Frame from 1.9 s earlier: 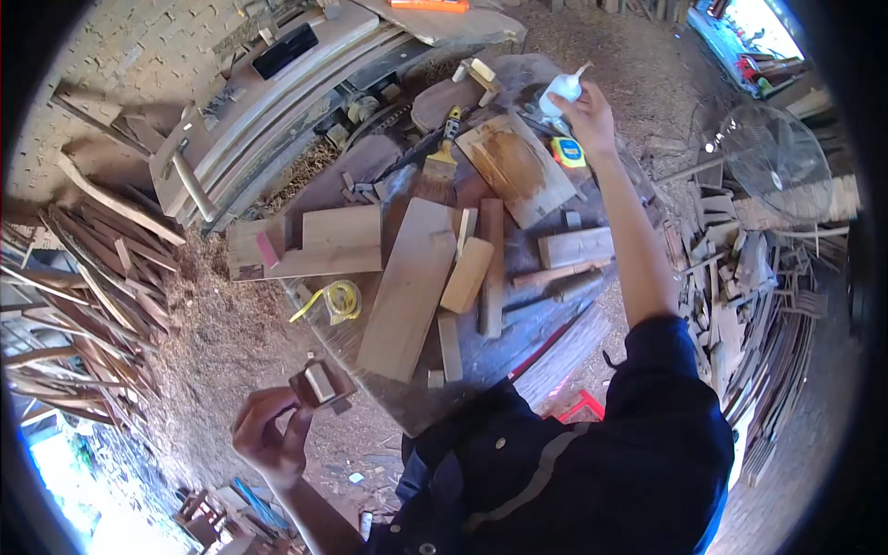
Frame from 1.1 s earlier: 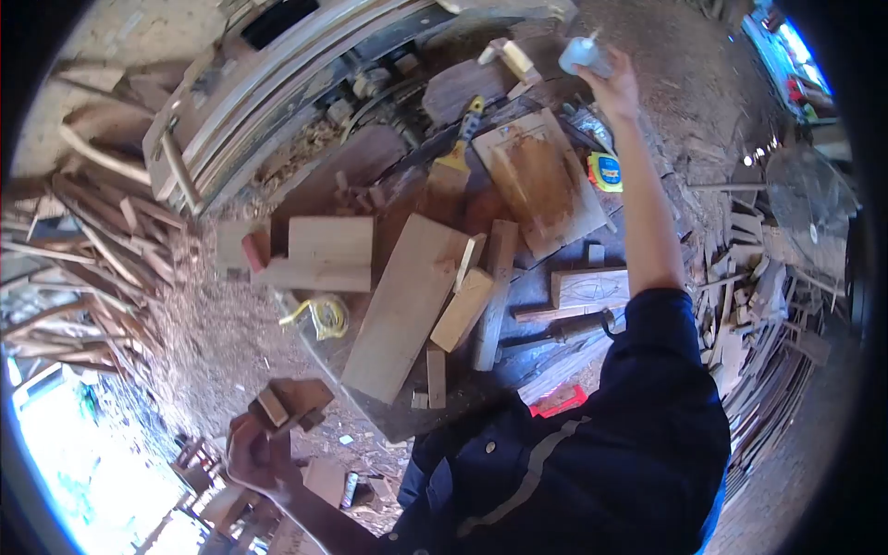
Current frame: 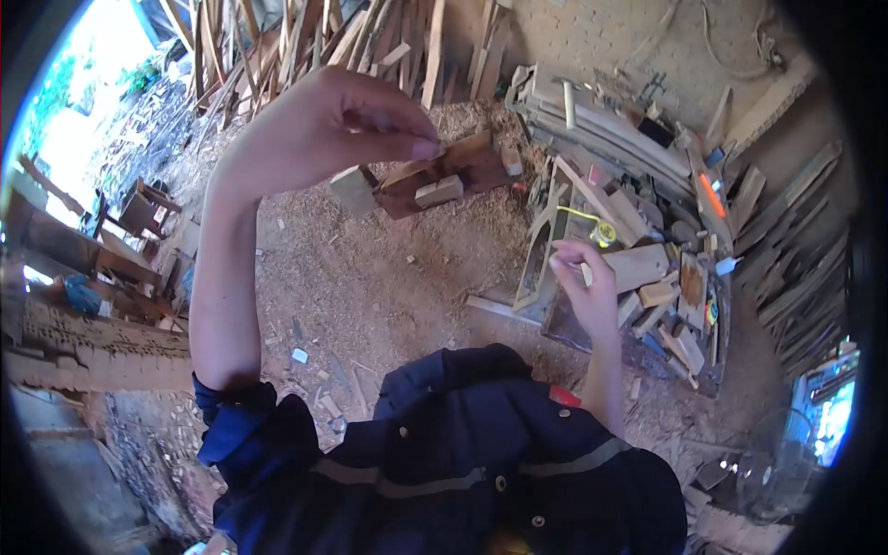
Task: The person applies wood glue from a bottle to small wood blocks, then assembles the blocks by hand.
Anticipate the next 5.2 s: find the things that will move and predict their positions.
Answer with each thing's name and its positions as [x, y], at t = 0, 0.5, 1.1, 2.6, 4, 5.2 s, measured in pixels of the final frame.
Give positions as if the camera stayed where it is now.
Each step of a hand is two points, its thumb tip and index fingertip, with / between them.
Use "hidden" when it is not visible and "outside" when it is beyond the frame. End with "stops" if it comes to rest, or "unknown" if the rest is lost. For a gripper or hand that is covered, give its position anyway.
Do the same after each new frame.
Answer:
small wooden block assembly: [433, 178] [403, 198] [543, 229] [611, 202] [224, 208] [310, 46]
left hand: [418, 154]/[427, 142] [385, 165]/[401, 135] [509, 197]/[525, 175] [616, 284]/[576, 184] [245, 203]/[216, 176] [319, 38]/[300, 51]
right hand: [557, 263]/[558, 247] [419, 283]/[411, 192] [462, 299]/[470, 196] [579, 253]/[617, 213] [370, 256]/[364, 207] [348, 49]/[332, 30]

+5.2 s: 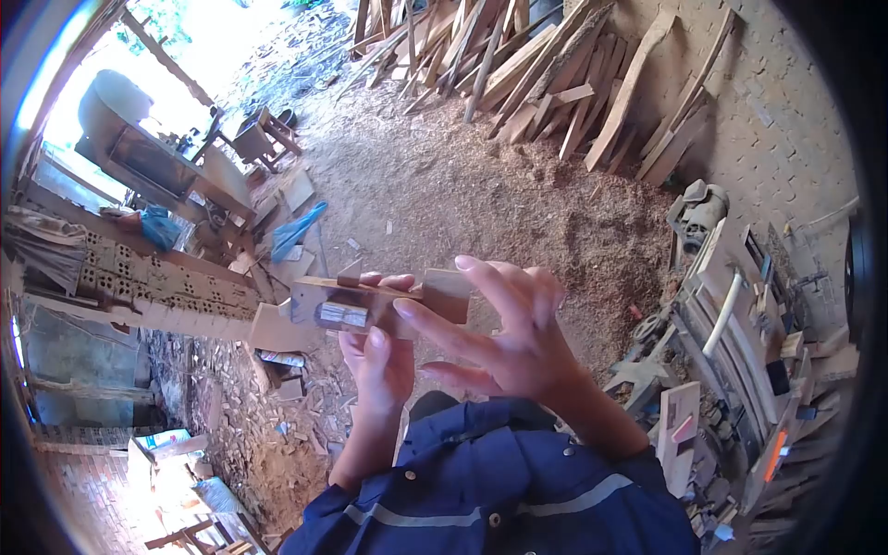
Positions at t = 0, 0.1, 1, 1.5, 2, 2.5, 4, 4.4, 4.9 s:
small wooden block assembly: [372, 304] [396, 273] [320, 88] [281, 102] [324, 38] outside [285, 15] [275, 22] [233, 62]
left hand: [377, 335]/[366, 271] [406, 298]/[387, 244] [326, 82]/[328, 82] [287, 95]/[287, 99] [333, 31]/[328, 40] outside [289, 11]/[286, 16] [279, 18]/[275, 23] [236, 56]/[236, 61]
right hand: [428, 370]/[410, 311] [451, 341]/[439, 279] [344, 102]/[334, 76] [308, 104]/[294, 88] [352, 39]/[337, 26] [384, 2]/outside [307, 9]/[299, 9] [289, 14]/[281, 13] [247, 46]/[241, 47]

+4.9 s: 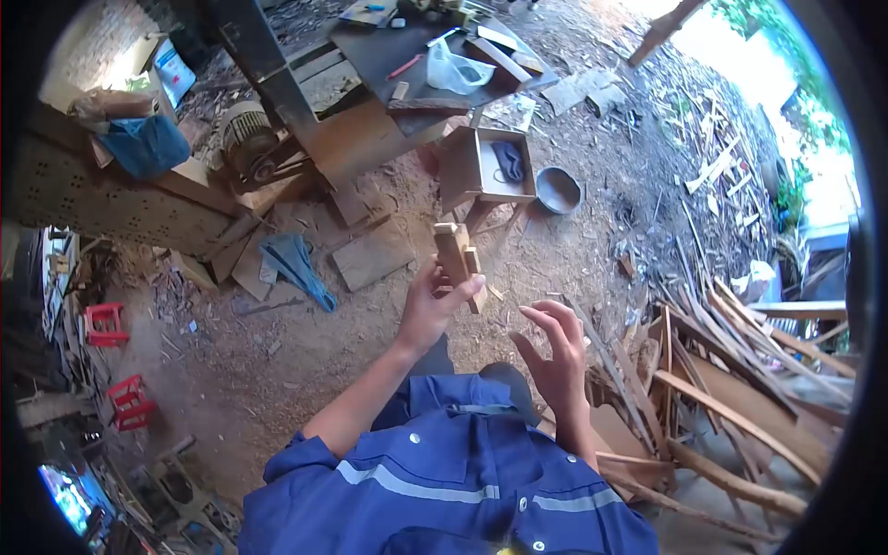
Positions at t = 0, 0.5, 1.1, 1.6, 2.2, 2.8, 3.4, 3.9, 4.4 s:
small wooden block assembly: [459, 261] [371, 202] [410, 95] [388, 100] [366, 110] [358, 95] [378, 86] stops
clear plastic bag: [457, 69] [457, 69] [457, 69] [457, 69] [446, 74] [451, 77] [456, 88] [444, 64] [452, 65]
left hand: [478, 285]/[468, 270] [389, 206]/[377, 201] [432, 94]/[404, 94] [411, 98]/[380, 99] [391, 108]/[359, 109] [382, 94]/[351, 94] [402, 86]/[368, 83] [401, 92]/[368, 90] [403, 91]/[378, 91]
right hand: [516, 339]/[529, 310] [435, 215]/[452, 210] [463, 64]/[464, 51] [425, 92]/[434, 76] [448, 68]/[447, 66] [436, 77]/[442, 69] [440, 84]/[445, 85] [446, 54]/[444, 54] [465, 53]/[463, 48]

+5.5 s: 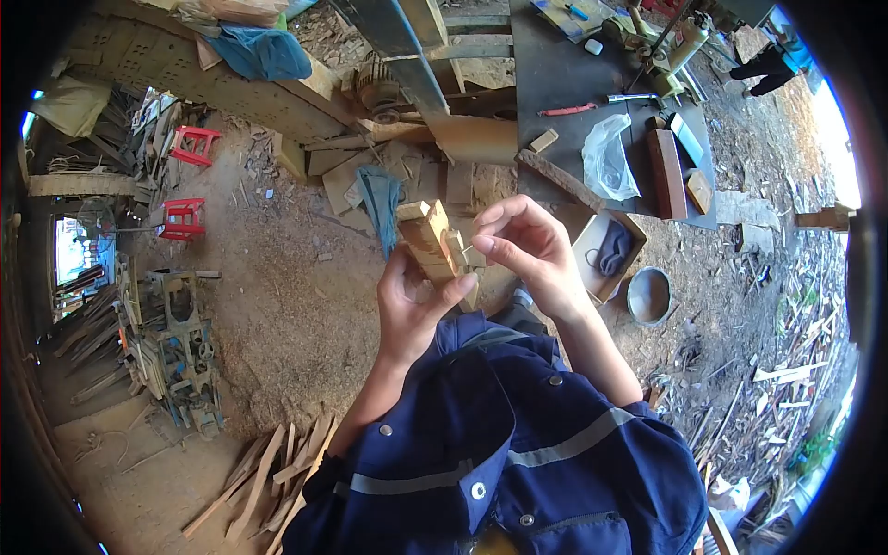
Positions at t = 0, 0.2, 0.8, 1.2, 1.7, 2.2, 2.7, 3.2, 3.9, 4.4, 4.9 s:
small wooden block assembly: [434, 247] [441, 244] [452, 245] [463, 243] [487, 242] [475, 255] [464, 256] [479, 256] [525, 268] [548, 276] [540, 281]
left hand: [470, 278]/[439, 237] [474, 278]/[442, 239] [478, 272]/[455, 235] [488, 272]/[464, 235] [512, 277]/[488, 247] [496, 292]/[471, 251] [476, 298]/[452, 260] [486, 300]/[465, 263] [527, 314]/[505, 270] [541, 319]/[526, 270] [532, 320]/[519, 278]
right hand: [486, 246]/[482, 222] [494, 244]/[488, 221] [676, 210]/[684, 196] [648, 200]/[674, 181] [549, 248]/[552, 228] [495, 278]/[515, 209] [455, 291]/[466, 213] [468, 303]/[490, 218] [517, 316]/[551, 229] [532, 319]/[578, 245] [520, 319]/[567, 247]

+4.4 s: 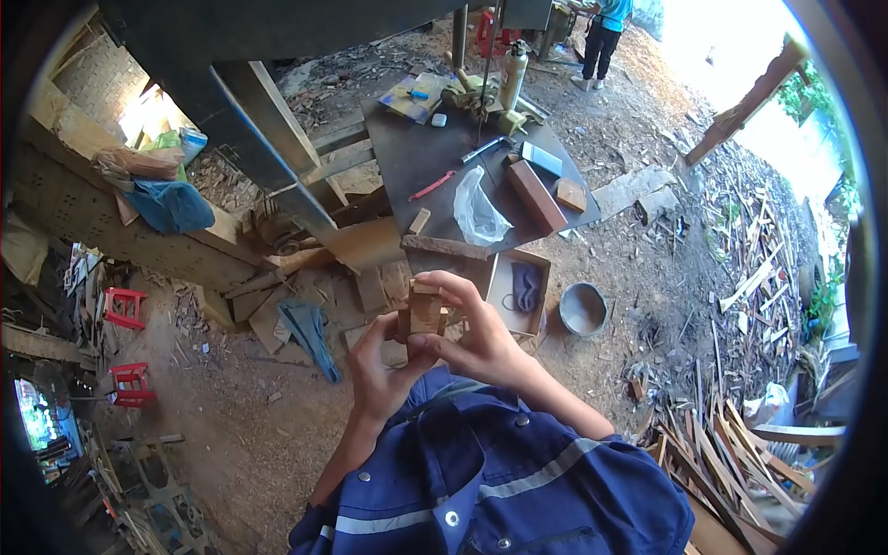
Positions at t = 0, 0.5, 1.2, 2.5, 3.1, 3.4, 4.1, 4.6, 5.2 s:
small wooden block assembly: [423, 311] [419, 317] [407, 317] [390, 313] [362, 321] [335, 330] [353, 321] [363, 310] [373, 301]
left hand: [439, 348]/[411, 317] [433, 352]/[409, 325] [422, 347]/[397, 320] [413, 343]/[387, 318] [381, 346]/[363, 320] [352, 355]/[337, 330] [367, 349]/[356, 325] [375, 337]/[367, 313] [386, 326]/[375, 303]
right hand: [422, 345]/[426, 275] [414, 349]/[419, 280] [404, 345]/[405, 281] [399, 343]/[407, 262] [392, 331]/[380, 293] [371, 322]/[351, 311] [383, 322]/[375, 308] [397, 310]/[390, 299] [403, 301]/[403, 294]

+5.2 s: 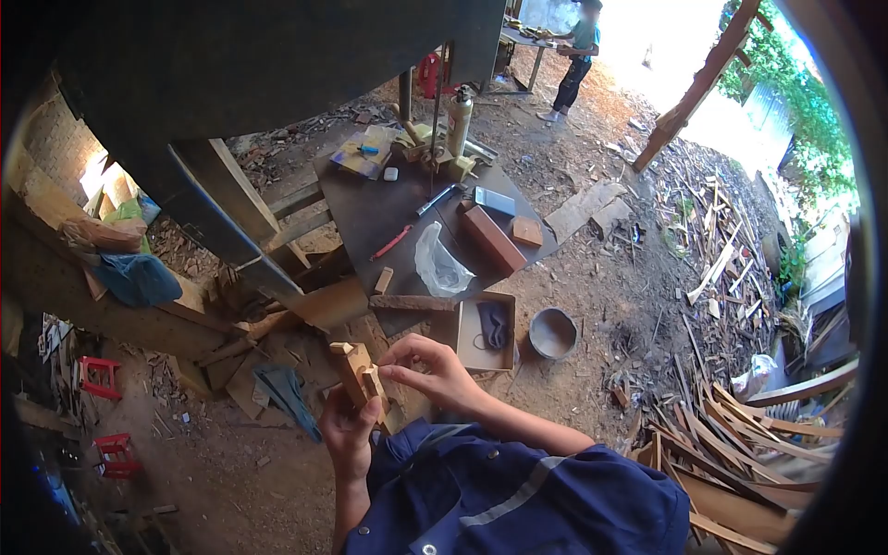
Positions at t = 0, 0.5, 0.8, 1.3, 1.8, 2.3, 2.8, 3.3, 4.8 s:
small wooden block assembly: [359, 377] [359, 382] [362, 383] [359, 379] [334, 374] [339, 365] [361, 359] [380, 363] [437, 335]
left hand: [376, 400]/[361, 378] [375, 405]/[360, 384] [379, 406]/[364, 387] [378, 400]/[364, 381] [350, 390]/[335, 375] [353, 384]/[343, 366] [377, 379]/[365, 364] [394, 385]/[379, 366] [449, 362]/[415, 338]
right hand: [388, 374]/[386, 367] [393, 372]/[389, 365] [393, 377]/[382, 369] [398, 369]/[377, 367] [390, 366]/[367, 359] [396, 355]/[371, 348] [412, 351]/[385, 346] [426, 358]/[398, 350] [445, 358]/[447, 291]

